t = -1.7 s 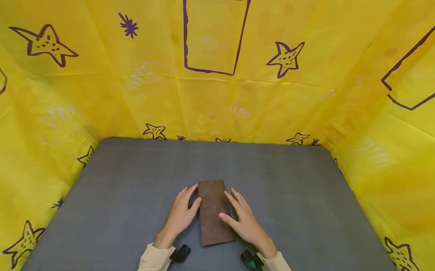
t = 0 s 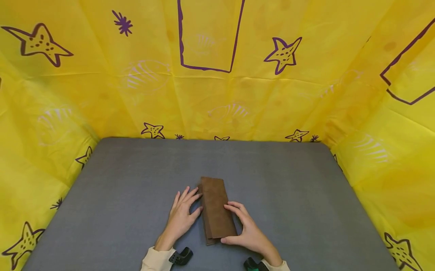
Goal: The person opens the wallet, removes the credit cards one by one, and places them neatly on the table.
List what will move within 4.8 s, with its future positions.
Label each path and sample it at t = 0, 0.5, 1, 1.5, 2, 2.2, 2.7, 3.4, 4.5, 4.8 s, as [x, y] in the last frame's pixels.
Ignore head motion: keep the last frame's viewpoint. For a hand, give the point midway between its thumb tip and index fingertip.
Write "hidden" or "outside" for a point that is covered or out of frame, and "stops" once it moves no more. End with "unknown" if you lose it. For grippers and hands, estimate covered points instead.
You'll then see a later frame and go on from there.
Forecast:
brown leather wallet: [217, 209] [219, 209] [219, 209] [222, 209] [229, 206] [230, 206] [223, 201] [215, 196] stops
left hand: [198, 203] [200, 203] [200, 202] [200, 201] [200, 202] [200, 200] [196, 191] [196, 189] [193, 192] [191, 192]
right hand: [220, 224] [225, 225] [229, 222] [236, 223] [249, 213] [250, 214] [239, 212] [232, 206] stops

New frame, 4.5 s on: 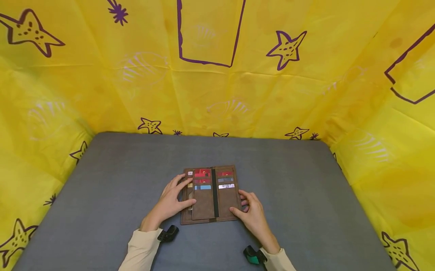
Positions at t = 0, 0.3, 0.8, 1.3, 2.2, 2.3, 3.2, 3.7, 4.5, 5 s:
right hand: [232, 202] [232, 202] [233, 199] [228, 193] [230, 189] [230, 189] [230, 189] stops

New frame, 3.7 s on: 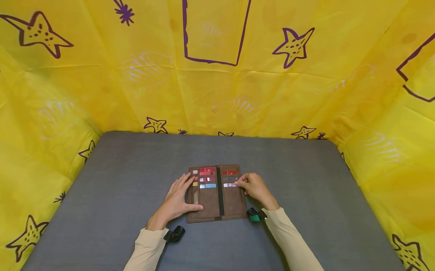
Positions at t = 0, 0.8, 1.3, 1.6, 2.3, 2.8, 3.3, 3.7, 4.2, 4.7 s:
white card: [230, 185] [229, 183] [230, 184] [229, 183] [230, 179] [230, 179] [234, 163] [246, 159] [254, 159] [252, 159]
right hand: [234, 186] [234, 183] [234, 185] [234, 184] [229, 178] [229, 178] [236, 158] [251, 156] [261, 159] [255, 161]

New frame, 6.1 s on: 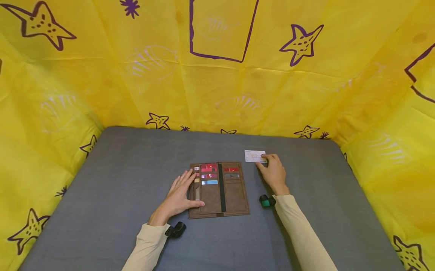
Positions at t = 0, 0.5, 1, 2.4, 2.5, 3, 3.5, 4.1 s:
right hand: [257, 160] [243, 168] [236, 177] [237, 173] [236, 171] [235, 172] stops

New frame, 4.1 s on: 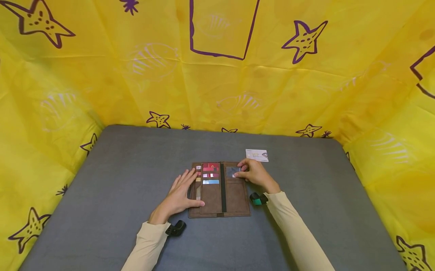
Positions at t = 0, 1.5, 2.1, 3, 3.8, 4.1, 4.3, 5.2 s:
black VIP card: [233, 172] [240, 163] [247, 165] [277, 156] [283, 156] [282, 157] stops
right hand: [234, 173] [243, 159] [256, 166] [286, 158] [293, 159] [291, 158] [289, 159] [285, 161]

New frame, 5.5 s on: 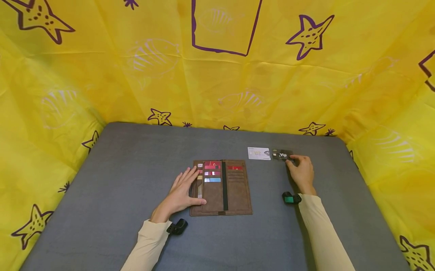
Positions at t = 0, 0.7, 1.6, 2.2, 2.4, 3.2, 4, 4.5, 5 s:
right hand: [289, 159] [276, 159] [245, 164] [236, 169] [235, 169] [236, 169] [234, 166] stops

